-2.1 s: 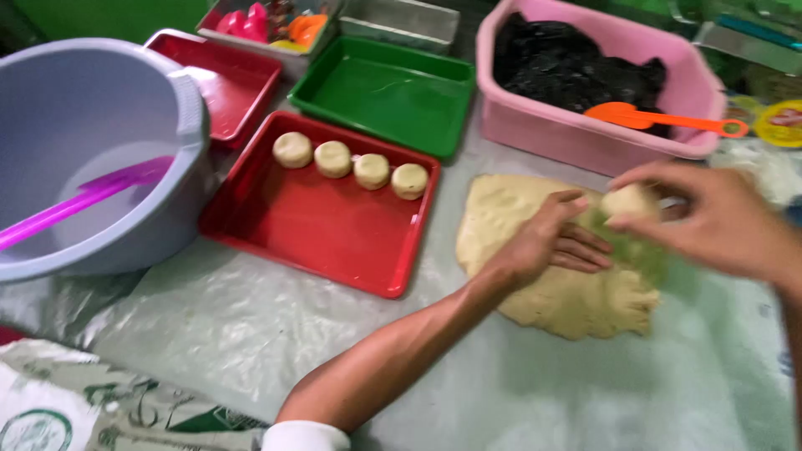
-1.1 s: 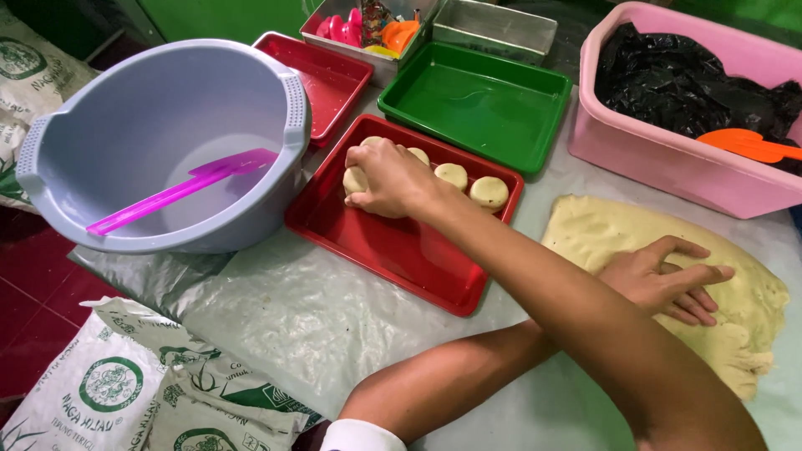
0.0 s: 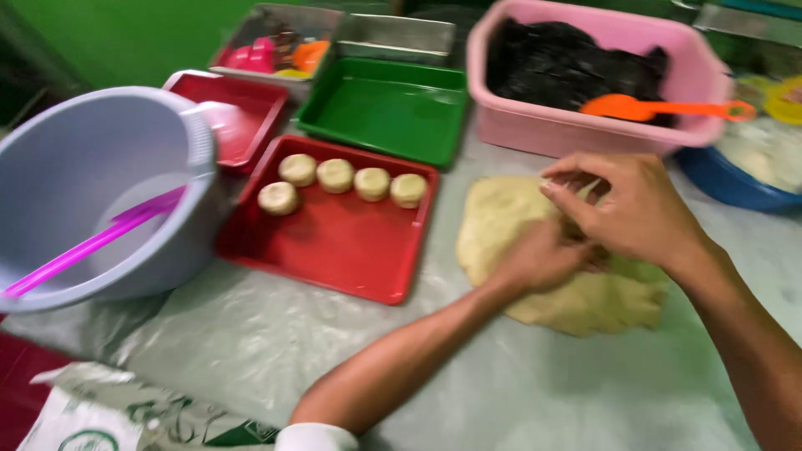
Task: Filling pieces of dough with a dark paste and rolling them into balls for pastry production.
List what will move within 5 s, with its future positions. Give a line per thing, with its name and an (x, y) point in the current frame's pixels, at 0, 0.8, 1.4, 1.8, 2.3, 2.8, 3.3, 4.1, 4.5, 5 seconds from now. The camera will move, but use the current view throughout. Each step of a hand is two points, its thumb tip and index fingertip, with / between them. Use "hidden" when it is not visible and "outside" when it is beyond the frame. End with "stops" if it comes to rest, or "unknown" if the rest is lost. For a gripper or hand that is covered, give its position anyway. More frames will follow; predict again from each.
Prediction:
small lump of dough: hidden hidden hidden hidden hidden hidden (668, 270) (679, 276) (673, 273) (708, 270)
left hand: (597, 248)/(601, 241) (641, 343)/(672, 269) (650, 326)/(655, 286) (657, 305)/(645, 287) (651, 310)/(640, 286) (656, 301)/(665, 268) (660, 300)/(673, 262) (655, 290)/(673, 256) (652, 289)/(669, 256) (647, 290)/(665, 258)
right hand: (557, 194)/(549, 178) (652, 319)/(646, 277) (660, 313)/(661, 291) (658, 308)/(651, 287) (658, 287)/(650, 275) (650, 290)/(650, 262) (683, 274)/(662, 251) (657, 294)/(666, 254) (670, 284)/(663, 260) (691, 275)/(688, 254)

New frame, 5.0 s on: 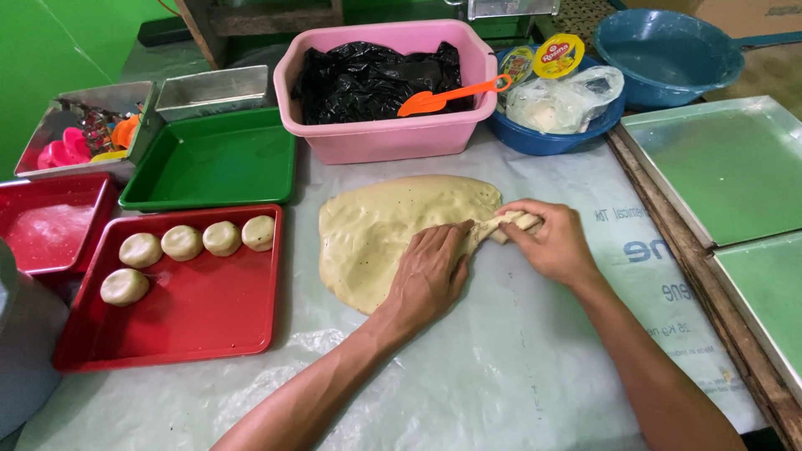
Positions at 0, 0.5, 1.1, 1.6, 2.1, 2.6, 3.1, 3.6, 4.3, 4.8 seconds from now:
small lump of dough: (516, 223) (539, 216) (536, 237) (516, 245) (494, 222) (455, 252) (424, 239) (429, 244) stops
left hand: (467, 260)/(471, 227) (467, 265)/(471, 230) (468, 267)/(472, 233) (468, 267)/(472, 232) (493, 284)/(459, 200) (471, 258)/(467, 202) (463, 237)/(448, 240) (455, 234)/(450, 255) (457, 241)/(452, 252) (456, 243)/(452, 251)
right hand: (507, 232)/(498, 215) (532, 206)/(526, 180) (535, 189)/(541, 243) (504, 220)/(495, 210) (520, 236)/(490, 184) (466, 255)/(458, 236) (486, 256)/(467, 222) (471, 255)/(470, 251) (473, 266)/(463, 265) (469, 276)/(465, 272)

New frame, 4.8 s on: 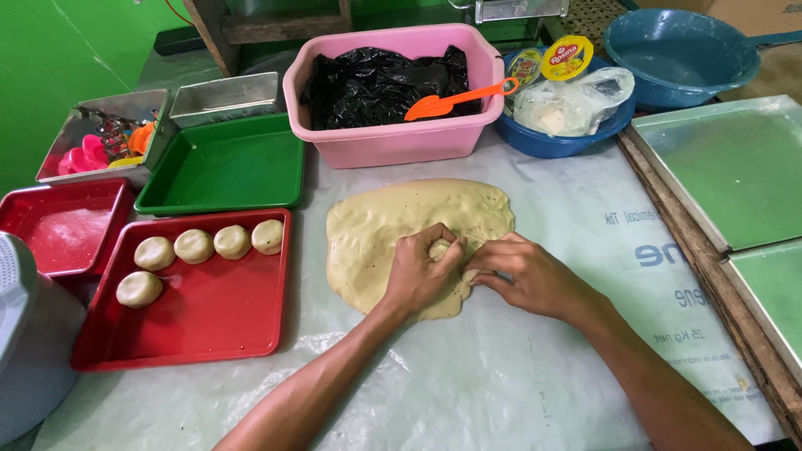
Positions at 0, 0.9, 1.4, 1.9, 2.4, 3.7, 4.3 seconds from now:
small lump of dough: (439, 249) (452, 252) (448, 250) (436, 237) (431, 235) (425, 233) (418, 237)
left hand: (461, 246)/(458, 254) (485, 271)/(463, 245) (469, 261)/(467, 244) (467, 241)/(456, 224) (443, 217)/(450, 221) (438, 216)/(452, 233) (440, 217)/(430, 258)
right hand: (476, 278)/(471, 274) (487, 238)/(478, 227) (497, 224)/(495, 208) (482, 238)/(494, 221) (483, 246)/(479, 238) (487, 242)/(483, 237) (483, 247)/(480, 233)

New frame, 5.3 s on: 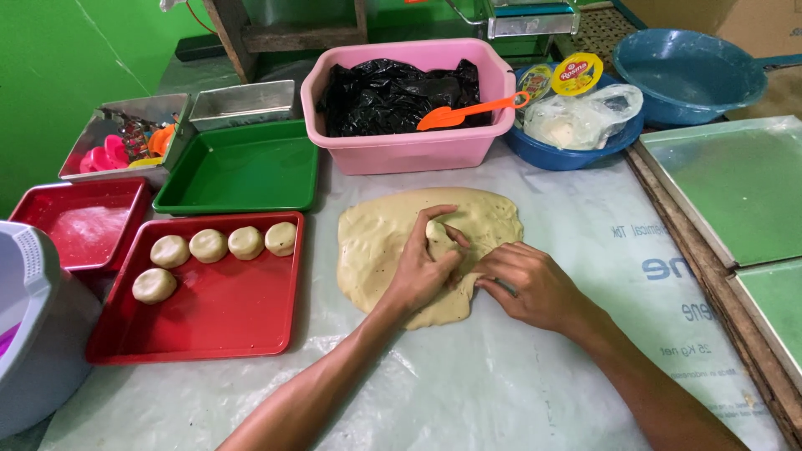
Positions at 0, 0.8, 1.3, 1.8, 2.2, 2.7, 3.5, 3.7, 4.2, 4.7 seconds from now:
small lump of dough: (440, 241) (436, 253) (421, 230) (404, 217) (405, 229) (413, 217) (424, 228) (427, 231) (435, 240) (417, 229)
left hand: (456, 257)/(452, 209) (439, 212)/(464, 235) (447, 214)/(454, 220) (425, 198)/(427, 227) (417, 195)/(416, 237) (428, 224)/(434, 209) (401, 198)/(473, 223) (397, 196)/(455, 201) (416, 209)/(442, 194) (437, 220)/(445, 206)
right hand: (478, 279)/(481, 278) (491, 250)/(490, 234) (441, 240)/(442, 215) (433, 224)/(431, 198) (435, 227)/(431, 205) (435, 228)/(432, 211) (448, 214)/(446, 237) (470, 186)/(478, 240) (456, 219)/(425, 213) (415, 247)/(437, 179)

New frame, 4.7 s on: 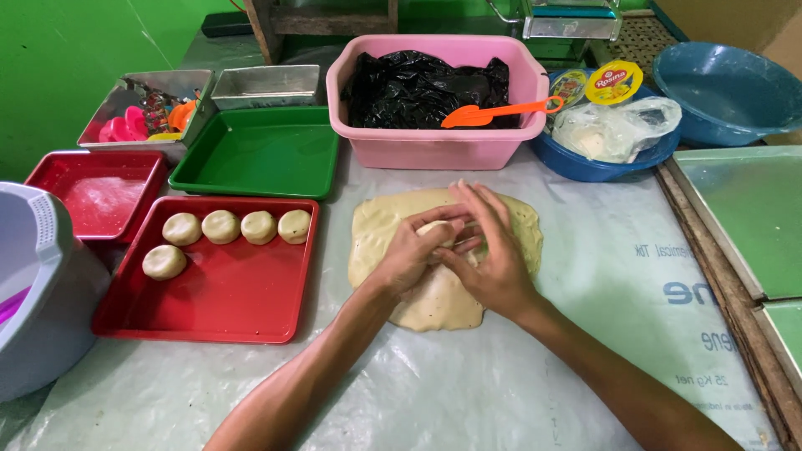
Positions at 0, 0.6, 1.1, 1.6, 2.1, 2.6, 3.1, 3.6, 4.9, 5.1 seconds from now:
small lump of dough: (435, 233) (425, 232) (428, 234) (497, 240) (524, 235) (516, 246) (472, 242) (434, 248) (424, 229) (429, 239)
left hand: (457, 226)/(466, 212) (458, 211)/(445, 250) (458, 219)/(437, 257) (411, 207)/(497, 238) (430, 208)/(471, 229) (427, 207)/(463, 220) (429, 210)/(465, 210) (404, 202)/(459, 199) (453, 206)/(442, 252) (431, 195)/(444, 250)
right hand: (433, 253)/(463, 185) (472, 226)/(466, 201) (463, 238)/(461, 209) (467, 226)/(468, 211) (493, 203)/(503, 247) (490, 210)/(498, 264) (499, 215)/(463, 222) (438, 263)/(425, 231) (457, 247)/(453, 200) (458, 245)/(454, 201)

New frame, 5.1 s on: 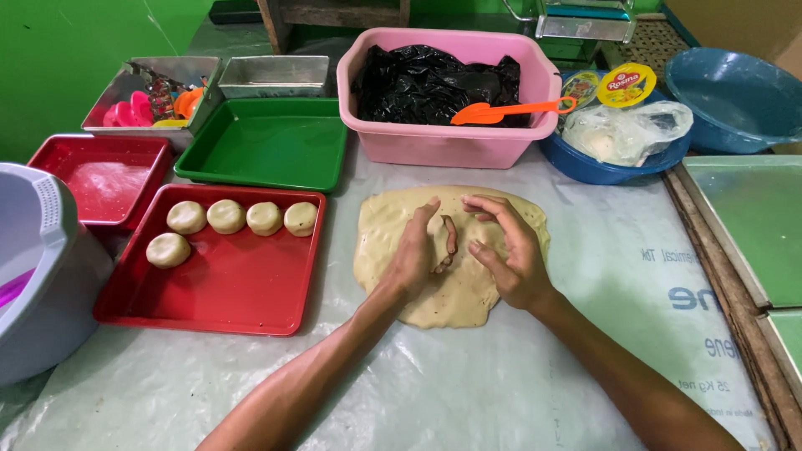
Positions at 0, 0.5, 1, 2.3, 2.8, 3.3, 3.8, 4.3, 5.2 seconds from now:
small lump of dough: (437, 237) (448, 245) hidden (445, 260) (451, 263) (506, 264) (476, 256) (436, 256) (492, 263)
left hand: (441, 192)/(452, 248) (447, 219)/(466, 238) (422, 201)/(487, 209) (404, 211)/(422, 153) (425, 222)/(423, 154) (512, 333)/(492, 190) (491, 262)/(453, 174) (411, 206)/(392, 143) (527, 310)/(472, 181)
right hand: (468, 243)/(464, 199) (476, 234)/(469, 195) (477, 237)/(472, 228) (446, 301)/(449, 193) (447, 287)/(463, 209) (532, 221)/(501, 169) (501, 249)/(492, 171) (470, 286)/(443, 209) (569, 222)/(498, 165)

